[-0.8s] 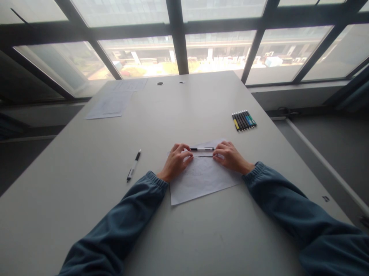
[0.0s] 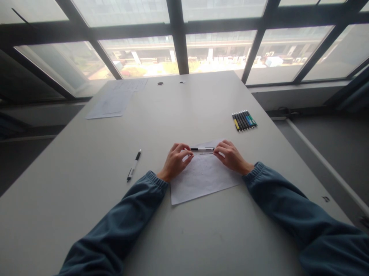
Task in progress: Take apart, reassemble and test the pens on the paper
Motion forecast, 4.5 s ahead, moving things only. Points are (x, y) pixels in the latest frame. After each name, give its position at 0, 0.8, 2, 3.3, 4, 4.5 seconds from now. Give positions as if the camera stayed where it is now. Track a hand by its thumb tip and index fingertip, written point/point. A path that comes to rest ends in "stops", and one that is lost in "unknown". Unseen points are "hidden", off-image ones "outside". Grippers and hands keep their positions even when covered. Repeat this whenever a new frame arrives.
right hand: (214, 153)/(214, 155) (213, 155)/(213, 157) (214, 153)/(212, 155) (212, 156)/(211, 158) (209, 161)/(208, 162) (214, 150)/(209, 146)

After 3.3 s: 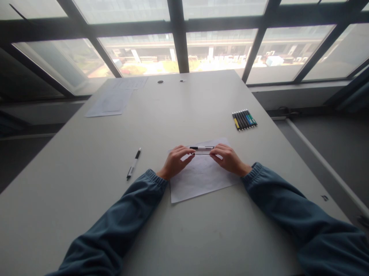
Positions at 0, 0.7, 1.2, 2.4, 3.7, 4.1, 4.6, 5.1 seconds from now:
black and white pen barrel: (202, 148) (202, 148) (202, 148) (215, 139) (208, 147) (206, 149) stops
thin pen ink refill: (202, 154) (201, 157) (203, 158) (188, 142) (192, 148) (192, 150) hidden hidden
left hand: (194, 156)/(195, 153) (193, 157)/(195, 156) (192, 157)/(194, 157) (179, 146)/(180, 146) (185, 149)/(186, 149) (187, 152)/(189, 151) (192, 153)/(192, 149) (192, 153)/(191, 151)
right hand: (212, 155)/(210, 157) (208, 159)/(207, 161) (214, 149)/(209, 145) (223, 141)/(220, 142) (218, 146)/(214, 144) (215, 150)/(211, 149) stops

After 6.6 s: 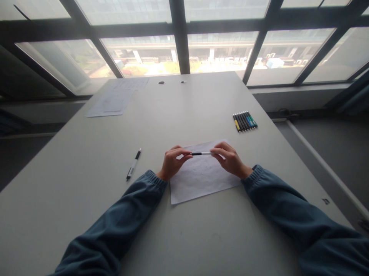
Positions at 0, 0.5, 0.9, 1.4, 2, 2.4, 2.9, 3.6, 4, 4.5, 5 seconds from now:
black and white pen barrel: (204, 153) (204, 154) (203, 152) (202, 146) (203, 148) (204, 150) stops
left hand: (193, 157)/(191, 154) (193, 157)/(192, 155) (192, 155)/(191, 152) (189, 151)/(187, 150) (190, 152)/(188, 151) (191, 154)/(190, 151) (193, 157)/(187, 141) (187, 151)/(184, 161) (190, 153)/(188, 155) (194, 157)/(189, 146) (188, 150)/(185, 161)
right hand: (214, 154)/(210, 153) (214, 154)/(209, 152) (214, 152)/(212, 148) (216, 149)/(213, 145) (215, 150)/(217, 140) (216, 150)/(214, 149) (216, 150)/(215, 151) stops

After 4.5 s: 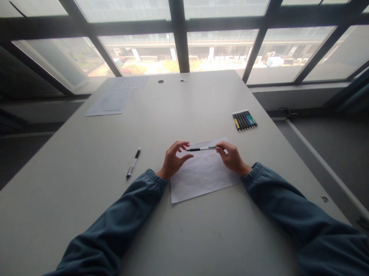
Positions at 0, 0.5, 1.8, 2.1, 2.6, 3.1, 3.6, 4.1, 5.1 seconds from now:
black and white pen barrel: (204, 149) (204, 150) (204, 150) (204, 150) (204, 151) (206, 149) (221, 151) (222, 154) (225, 149)
left hand: (194, 156)/(189, 145) (188, 149)/(185, 160) (188, 152)/(187, 157) (190, 152)/(187, 157) (191, 154)/(190, 153) (195, 159)/(193, 159) (181, 146)/(187, 148) (181, 146)/(187, 149) (186, 151)/(191, 148)
right hand: (217, 149)/(215, 150) (217, 149)/(215, 151) (216, 149)/(215, 151) (216, 150)/(215, 151) (217, 148)/(218, 154) (217, 144)/(214, 145) (231, 134)/(231, 141) (230, 137)/(231, 140) (237, 133)/(225, 140)

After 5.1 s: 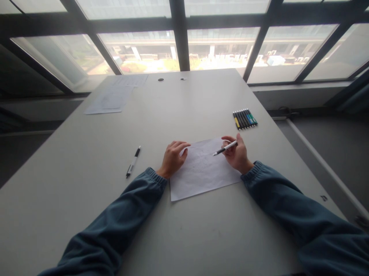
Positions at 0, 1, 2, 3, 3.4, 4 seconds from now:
black and white pen barrel: (225, 148) (217, 161) (217, 161) (214, 156) (211, 153) (206, 147)
left hand: (186, 150)/(191, 147) (196, 160)/(198, 156) (196, 159)/(198, 156) (196, 159)/(197, 151) (194, 154)/(194, 153) (190, 150)/(190, 150)
right hand: (237, 132)/(225, 139) (205, 161)/(207, 163) (206, 160)/(208, 163) (210, 156)/(210, 156) (214, 149)/(211, 150) (222, 141)/(213, 145)

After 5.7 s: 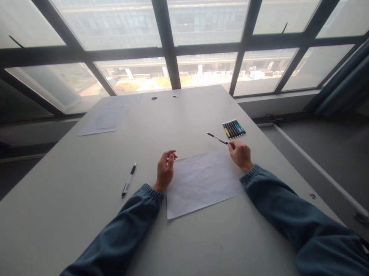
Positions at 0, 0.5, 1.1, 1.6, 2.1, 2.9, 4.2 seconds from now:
black and white pen barrel: (218, 139) (223, 140) (224, 133) stops
left hand: (173, 155)/(175, 152) (174, 155)/(177, 154) (175, 156)/(178, 155) (176, 157)/(178, 156) (176, 157)/(179, 156) (180, 159)/(182, 158) (140, 169)/(135, 168)
right hand: (229, 145)/(229, 146) (230, 148)/(229, 150) (226, 141)/(227, 144) (228, 140)/(228, 142) (227, 140)/(228, 142) (206, 154)/(201, 153) (205, 162)/(202, 163)

